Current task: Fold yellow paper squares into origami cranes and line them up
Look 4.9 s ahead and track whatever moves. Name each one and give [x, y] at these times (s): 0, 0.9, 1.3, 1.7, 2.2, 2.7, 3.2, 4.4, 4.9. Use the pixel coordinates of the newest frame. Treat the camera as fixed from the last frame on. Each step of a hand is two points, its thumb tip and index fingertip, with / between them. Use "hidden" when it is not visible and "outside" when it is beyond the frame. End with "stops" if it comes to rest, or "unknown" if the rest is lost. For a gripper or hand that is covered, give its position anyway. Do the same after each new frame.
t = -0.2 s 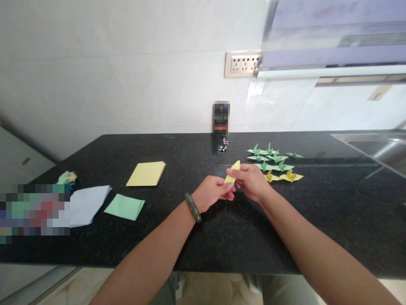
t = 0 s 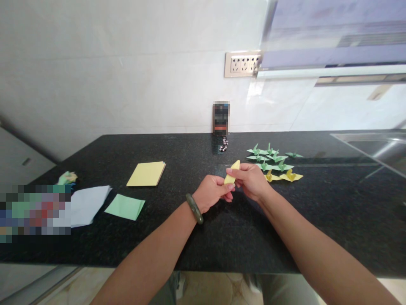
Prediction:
partly folded yellow origami paper: [232, 174] [231, 174] [229, 170] [226, 169] [225, 173] stops
left hand: [237, 185]/[234, 190] [235, 182]/[233, 188] [233, 179]/[232, 182] [227, 175]/[222, 169] [226, 173]/[223, 172] [226, 174]/[223, 170] [227, 176]/[225, 173] [228, 172]/[226, 175] [224, 172]/[225, 176]
right hand: [226, 170]/[232, 177] [233, 159]/[231, 166] [228, 170]/[237, 179] [225, 172]/[228, 175] [223, 176]/[227, 174] [225, 175]/[227, 166] [226, 175]/[225, 171] [229, 176]/[226, 178] [223, 176]/[227, 180]

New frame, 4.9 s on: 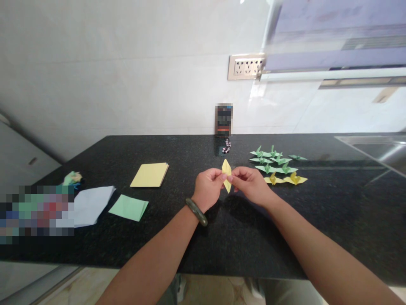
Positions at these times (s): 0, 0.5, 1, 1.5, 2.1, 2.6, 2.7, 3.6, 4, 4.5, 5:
partly folded yellow origami paper: [226, 175] [227, 168] [227, 171] [229, 173] [232, 180] [228, 181] [228, 181] [227, 174] [229, 177] [238, 175] [231, 180]
left hand: [228, 174]/[228, 178] [231, 174]/[231, 169] [231, 174]/[232, 174] [232, 177]/[227, 172] [229, 173]/[229, 171] [230, 173]/[229, 174] [230, 173]/[228, 175] [234, 176]/[232, 183] [234, 179]/[235, 187] [241, 182]/[237, 179] [233, 176]/[231, 186]
right hand: [226, 178]/[231, 182] [230, 174]/[228, 175] [229, 173]/[229, 171] [230, 176]/[232, 175] [234, 177]/[233, 179] [230, 174]/[229, 175] [228, 176]/[229, 178] [230, 172]/[231, 176] [228, 171]/[232, 177] [238, 164]/[244, 172] [229, 171]/[233, 179]

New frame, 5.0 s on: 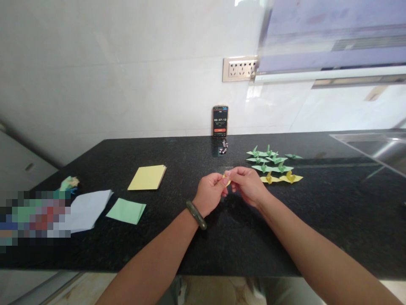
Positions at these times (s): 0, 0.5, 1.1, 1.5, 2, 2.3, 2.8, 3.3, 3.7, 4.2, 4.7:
left hand: [230, 177]/[228, 187] [223, 172]/[222, 170] [224, 172]/[225, 172] [225, 174]/[225, 169] [224, 175]/[224, 176] [227, 177]/[230, 174] [225, 178]/[230, 176] [228, 179]/[230, 176] [225, 176]/[225, 180] [228, 178]/[223, 180] [224, 174]/[224, 179]

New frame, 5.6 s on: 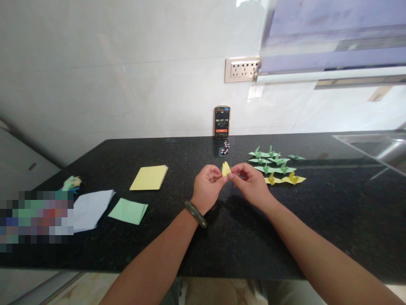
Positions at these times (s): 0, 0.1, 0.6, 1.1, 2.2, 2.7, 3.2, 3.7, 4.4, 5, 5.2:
left hand: [230, 177]/[220, 175] [229, 177]/[222, 176] [229, 177]/[221, 174] [233, 179]/[227, 174] [230, 177]/[223, 172] [230, 178]/[228, 177] [235, 178]/[231, 182] [233, 177]/[225, 191] [227, 175]/[229, 172] [231, 179]/[233, 176] [232, 178]/[233, 176]
right hand: [229, 175]/[231, 174] [229, 175]/[231, 174] [229, 177]/[230, 175] [231, 178]/[231, 178] [234, 175]/[231, 174] [229, 182]/[232, 183] [229, 178]/[234, 183] [230, 172]/[233, 177] [229, 175]/[228, 174] [228, 177]/[231, 177] [229, 177]/[232, 178]

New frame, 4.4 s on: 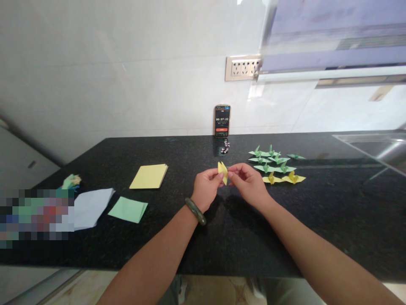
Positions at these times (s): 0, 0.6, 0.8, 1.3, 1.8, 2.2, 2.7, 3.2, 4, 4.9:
partly folded yellow origami paper: [223, 172] [226, 175] [226, 174] [228, 174] [226, 174] [226, 172] [227, 174] [224, 172] [222, 172] [227, 182]
left hand: [227, 174]/[228, 171] [231, 178]/[233, 175] [232, 177]/[233, 175] [231, 178]/[234, 176] [230, 175]/[232, 176] [229, 175]/[227, 173] [227, 175]/[227, 180] [224, 172]/[224, 176] [226, 171]/[227, 176] [230, 178]/[230, 181]
right hand: [228, 174]/[228, 173] [228, 176]/[230, 176] [229, 176]/[231, 177] [231, 177]/[227, 177] [232, 178]/[227, 178] [227, 177]/[230, 180] [228, 179]/[231, 182] [228, 179]/[230, 181] [220, 182]/[225, 191] [229, 177]/[225, 175]

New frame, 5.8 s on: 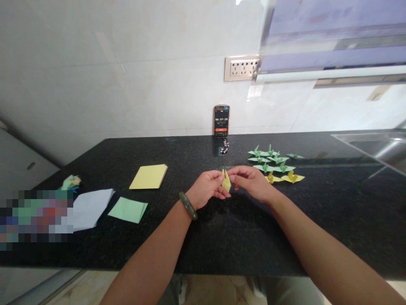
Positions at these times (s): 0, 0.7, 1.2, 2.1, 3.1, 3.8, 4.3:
right hand: [229, 178]/[225, 177] [229, 180]/[226, 176] [231, 181]/[226, 181] [233, 177]/[233, 181] stops

